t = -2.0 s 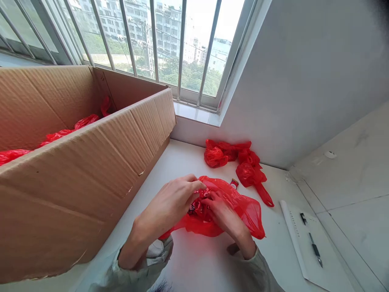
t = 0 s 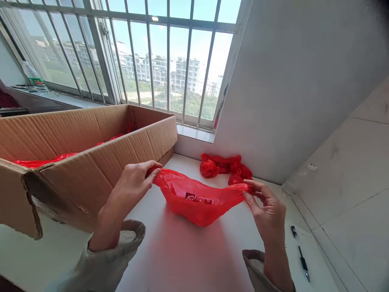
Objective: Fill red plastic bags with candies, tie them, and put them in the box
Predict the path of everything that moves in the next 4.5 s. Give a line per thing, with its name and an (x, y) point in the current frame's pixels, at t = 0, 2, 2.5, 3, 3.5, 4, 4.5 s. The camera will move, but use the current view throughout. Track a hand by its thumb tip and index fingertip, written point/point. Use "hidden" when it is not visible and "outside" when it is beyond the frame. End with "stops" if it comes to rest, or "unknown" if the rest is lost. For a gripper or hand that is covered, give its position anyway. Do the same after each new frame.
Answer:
red plastic bag of candies: (199, 201) (196, 184) (189, 188) (187, 185) (192, 190) (191, 193) (199, 190)
left hand: (163, 171)/(165, 172) (202, 184)/(196, 173) unknown
right hand: (246, 192)/(245, 183) (216, 167)/(212, 164) (201, 173)/(200, 167) (191, 196)/(189, 191) (201, 173)/(195, 168) (203, 176)/(201, 177) (226, 182)/(229, 187)

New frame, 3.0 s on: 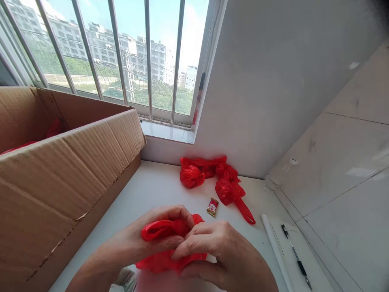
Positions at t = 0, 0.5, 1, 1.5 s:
red plastic bag of candies: (170, 247) (179, 249) (177, 253) (187, 227)
left hand: (192, 240)/(191, 239) (179, 208)/(184, 214) (181, 211)/(181, 215) (150, 217)/(137, 225)
right hand: (179, 271)/(174, 261) (190, 207)/(178, 197) (193, 208)/(190, 212) (222, 202)/(226, 207)

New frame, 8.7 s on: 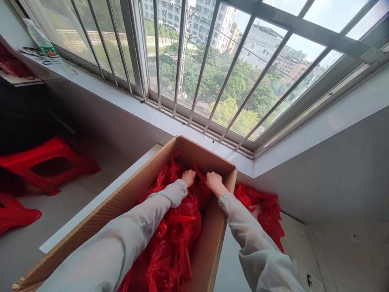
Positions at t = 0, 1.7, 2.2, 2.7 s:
red plastic bag of candies: (198, 188) (183, 196) hidden hidden
left hand: (198, 179)/(197, 175) (178, 205)/(180, 198) (180, 241)/(192, 222) (190, 247)/(194, 236)

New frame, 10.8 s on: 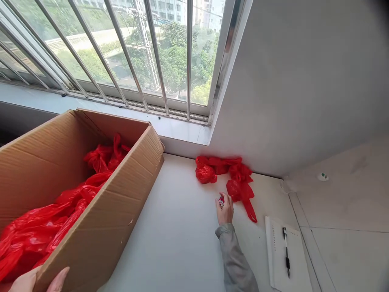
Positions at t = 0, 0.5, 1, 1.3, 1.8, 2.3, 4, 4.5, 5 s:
red plastic bag of candies: (205, 173) (203, 179) (202, 217) (204, 234) (202, 225) (198, 222) (200, 222) (197, 220) (193, 225)
right hand: (219, 199)/(221, 193) (206, 178)/(208, 174) (205, 218)/(208, 212) (215, 225)/(207, 226) (203, 226)/(204, 212) (219, 216)/(218, 217) (226, 214)/(223, 205) (213, 215)/(219, 207) (216, 217)/(219, 211)

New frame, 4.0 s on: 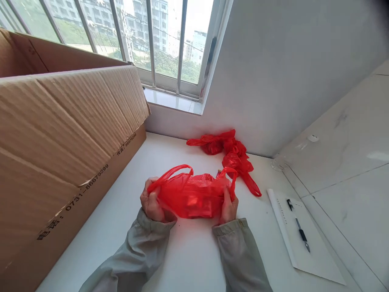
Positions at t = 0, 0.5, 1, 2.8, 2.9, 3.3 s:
red plastic bag of candies: (191, 195) (187, 196) (183, 196) (180, 201) (173, 203) (177, 201)
right hand: (223, 185)/(218, 181) (208, 188)/(214, 180) (212, 189)/(214, 185) (203, 187)/(188, 190) (200, 187)/(194, 190) (213, 185)/(206, 184)

